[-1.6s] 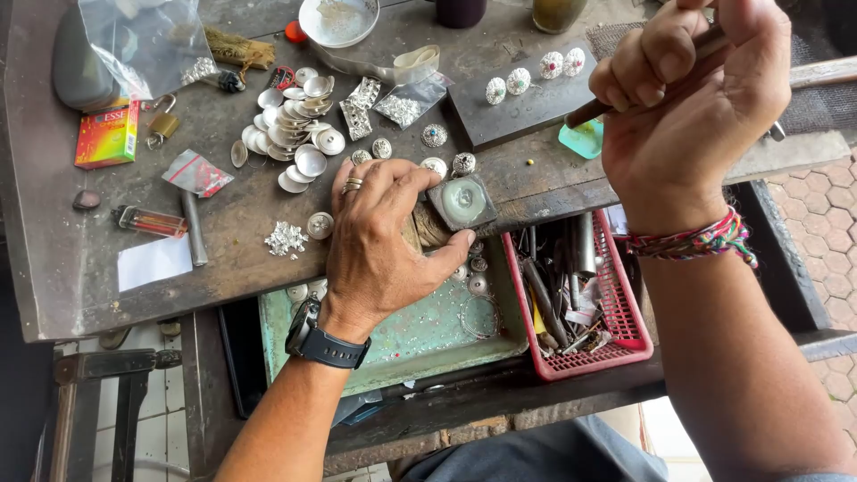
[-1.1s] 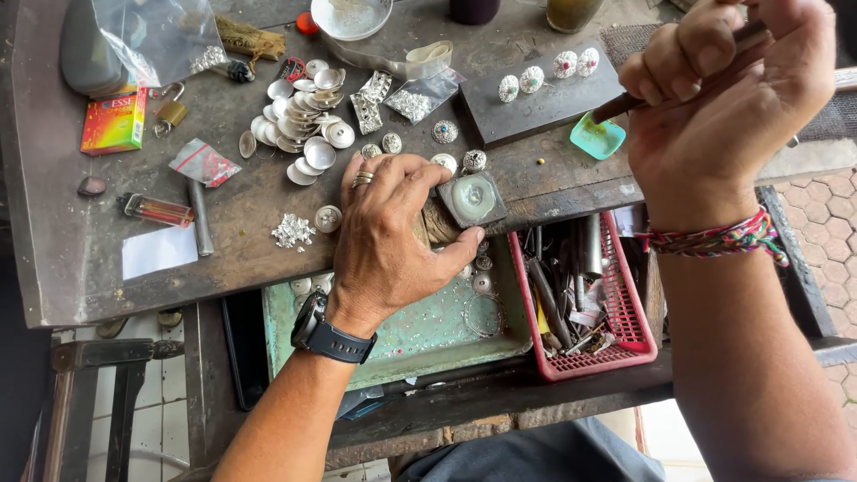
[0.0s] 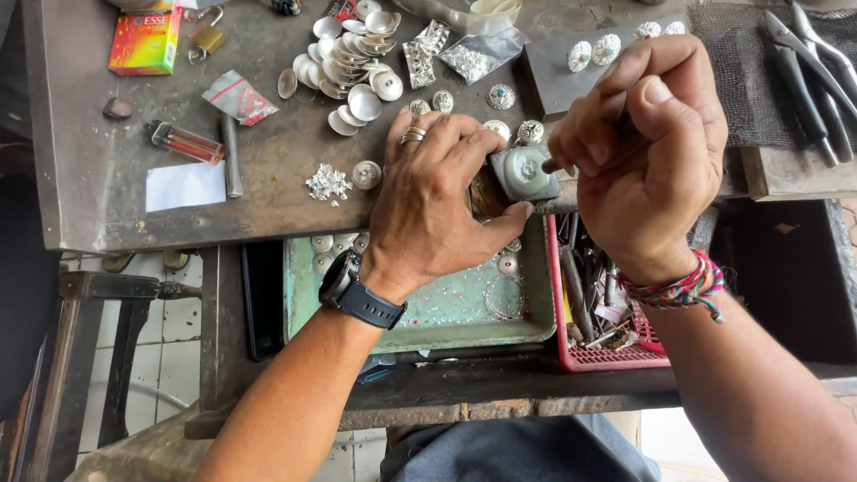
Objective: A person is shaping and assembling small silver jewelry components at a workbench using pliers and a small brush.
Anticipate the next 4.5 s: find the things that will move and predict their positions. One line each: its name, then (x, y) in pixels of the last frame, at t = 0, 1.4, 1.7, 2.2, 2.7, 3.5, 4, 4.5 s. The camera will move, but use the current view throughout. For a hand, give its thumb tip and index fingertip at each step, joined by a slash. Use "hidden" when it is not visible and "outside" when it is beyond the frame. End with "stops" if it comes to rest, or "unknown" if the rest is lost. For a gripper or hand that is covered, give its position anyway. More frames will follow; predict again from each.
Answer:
flat brown stick: (609, 139) (643, 96) (653, 90) (559, 177) (509, 156) (549, 194) (548, 190) (560, 190)
left hand: (531, 208)/(501, 149) (525, 210)/(500, 136) (541, 208)/(505, 154) (507, 185)/(562, 209) (495, 174)/(531, 185) (522, 209)/(551, 217) (549, 210)/(569, 205) (539, 202)/(529, 255)
right hand: (643, 92)/(624, 87) (717, 31)/(699, 29) (761, 10)/(720, 7) (587, 197)/(587, 138) (489, 290)/(472, 262) (564, 226)/(547, 160) (575, 201)/(575, 129) (564, 213)/(576, 161)

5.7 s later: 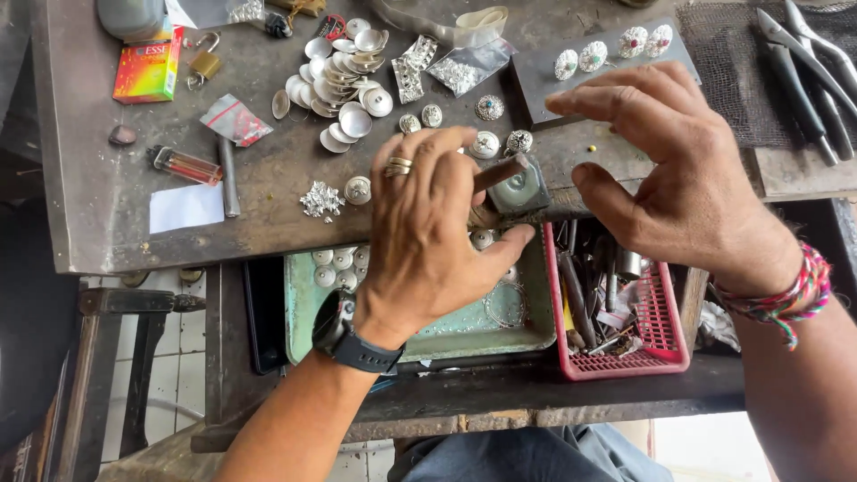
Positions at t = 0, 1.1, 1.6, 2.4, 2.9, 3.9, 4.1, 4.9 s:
flat brown stick: (487, 178) (412, 155) (390, 154) (491, 189) (497, 192) (473, 244) (460, 245) (444, 240)
square metal block with round disc: (517, 186) (495, 170) (476, 166) (514, 188) (499, 178) stops
small green plastic dish: (670, 123) (670, 123) (670, 123) (670, 123) (677, 122) (576, 252) (567, 260) (549, 231)
left hand: (530, 230)/(471, 177) (513, 210)/(434, 192) (494, 194)/(417, 195) (528, 229)/(495, 167) (519, 227)/(487, 194) (509, 224)/(570, 224) (506, 237)/(550, 201) (500, 218)/(541, 179)
right hand: (586, 162)/(555, 107) (563, 190)/(516, 114) (573, 178)/(515, 145) (709, 95)/(724, 46) (670, 148)/(693, 101) (595, 280)/(576, 225) (545, 338)/(561, 246) (523, 282)/(515, 224)

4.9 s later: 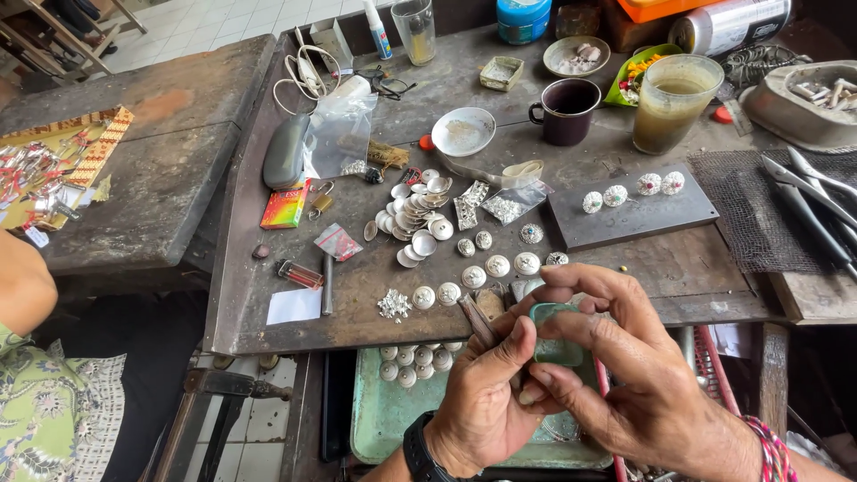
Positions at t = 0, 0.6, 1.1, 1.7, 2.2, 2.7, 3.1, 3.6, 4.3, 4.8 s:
flat brown stick: (487, 337) (487, 333) (496, 329) (506, 331) (523, 329) (512, 331) (502, 333) (510, 341) (339, 245) (366, 272)
small green plastic dish: (557, 333) (551, 329) (553, 337) (545, 349) (546, 344) (546, 340) (573, 331) (587, 325) (655, 267) (614, 280)
left hand: (530, 322)/(565, 292) (528, 313)/(559, 289) (528, 303)/(567, 306) (525, 335)/(514, 358) (531, 340)/(520, 347) (528, 340)/(508, 362) (533, 315)/(563, 304) (500, 310)/(555, 319) (324, 254)/(330, 252) (364, 285)/(361, 278)
right hand: (545, 373)/(538, 327) (541, 364)/(539, 325) (537, 374)/(559, 306) (545, 373)/(535, 318) (533, 356)/(532, 319) (535, 370)/(540, 311) (542, 375)/(596, 311) (551, 380)/(628, 321) (620, 292)/(678, 295) (580, 309)/(643, 266)

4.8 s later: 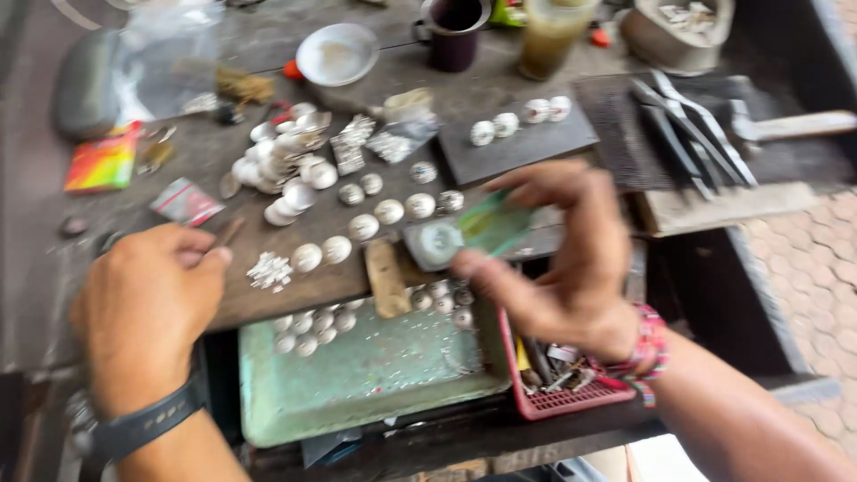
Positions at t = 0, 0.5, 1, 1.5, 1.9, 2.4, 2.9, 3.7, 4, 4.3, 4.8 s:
flat brown stick: (224, 240) (206, 263) stops
small green plastic dish: (493, 224) (440, 287) (431, 295) (473, 309) (470, 301) (410, 289) (406, 285) (371, 257) (369, 257) (381, 253) (402, 255)
silver metal pliers: (696, 114) (696, 114) (687, 105) (680, 98) (690, 105) (701, 95) (710, 91) (486, 225) (443, 250) (446, 244) (448, 245)
left hand: (219, 257)/(216, 248) (385, 260)/(454, 220) (441, 339)/(450, 267) (483, 342)/(503, 276) (465, 323)/(504, 263) (389, 285)/(456, 283) (384, 280)/(451, 276) (354, 252)/(400, 231) (347, 243)/(397, 242) (361, 245)/(403, 224) (391, 250)/(425, 224)
right hand: (461, 260)/(521, 204) (431, 347)/(456, 279) (586, 122)/(615, 113) (676, 143)/(711, 144) (685, 135)/(697, 149) (713, 122)/(726, 129) (727, 106)/(727, 107) (480, 256)/(491, 238) (456, 284)/(480, 277) (454, 269)/(499, 263) (457, 269)/(489, 267)

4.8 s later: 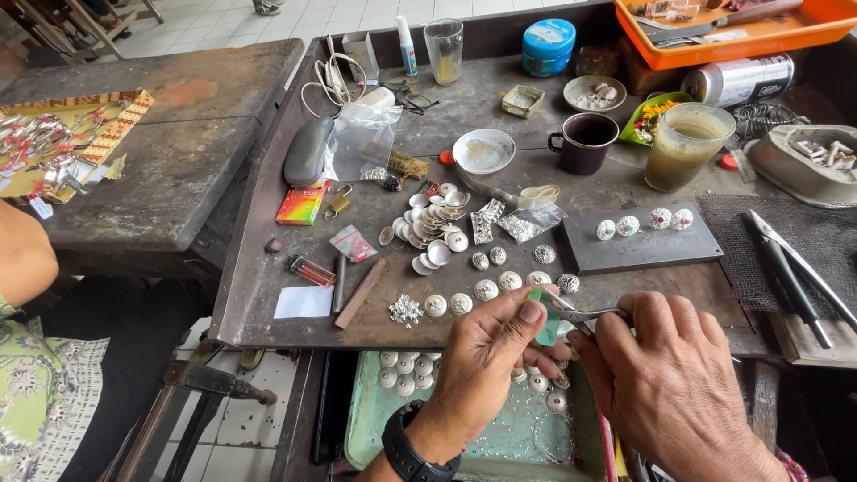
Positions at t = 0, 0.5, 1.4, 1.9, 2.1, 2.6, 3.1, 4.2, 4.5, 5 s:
small green plastic dish: (542, 316) (547, 318) (549, 322) (534, 314) (534, 315) (531, 315) (537, 336) (530, 339) (534, 348) (526, 343)
silver metal pliers: (580, 317) (579, 323) (580, 327) (589, 330) (576, 338) (585, 326) (591, 336) (583, 339) (577, 343) (567, 346)
left hand: (539, 309)/(561, 295) (538, 307)/(565, 302) (551, 309)/(550, 336) (523, 293)/(556, 302) (523, 294)/(559, 299) (519, 290)/(552, 305) (533, 307)/(549, 329) (530, 304)/(538, 322) (539, 309)/(536, 328) (527, 302)/(517, 330)
right hand: (580, 341)/(611, 346) (583, 348)/(607, 356) (591, 352)/(607, 366) (584, 352)/(626, 373) (582, 350)/(576, 398) (585, 332)/(605, 399) (586, 360)/(641, 378) (581, 356)/(633, 370) (573, 362)/(625, 375) (572, 358)/(608, 388)

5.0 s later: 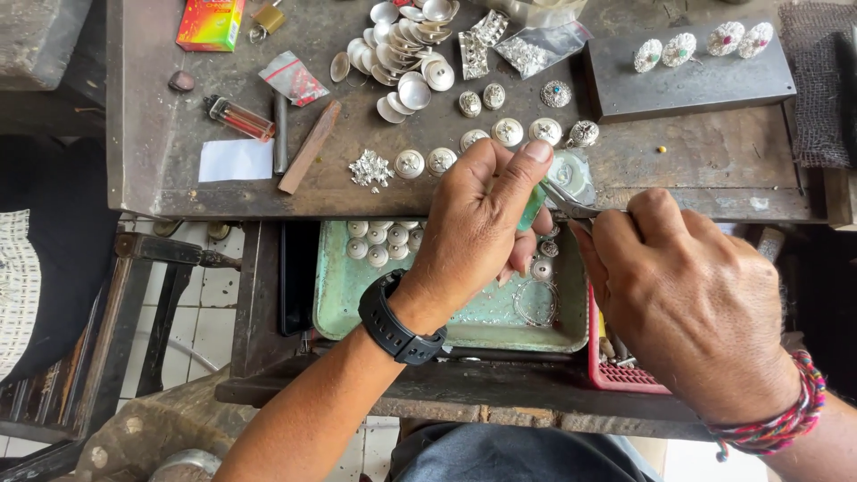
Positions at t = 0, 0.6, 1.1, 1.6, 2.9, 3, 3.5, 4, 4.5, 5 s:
small green plastic dish: (532, 206) (528, 185) (535, 173) (627, 269) (543, 182) (548, 178) (528, 164) (552, 176) (560, 174) (559, 178)
silver metal pliers: (578, 210) (601, 206) (617, 195) (778, 95) (564, 200) (571, 203) (592, 201) (576, 202) stops
left hand: (540, 148)/(520, 189) (518, 143)/(541, 158) (517, 150)/(550, 154) (663, 297)/(678, 257) (520, 158)/(563, 152) (524, 159)/(566, 148) (494, 148)/(547, 130) (525, 181)/(568, 137) (531, 166)/(573, 132) (533, 169)/(579, 145)
right hand: (582, 225)/(624, 260) (591, 237)/(645, 242) (606, 226)/(661, 237) (754, 117)/(787, 186) (557, 213)/(546, 256) (565, 219)/(565, 269) (587, 233)/(626, 254) (573, 230)/(619, 249) (571, 221)/(631, 240) (570, 220)/(620, 247)

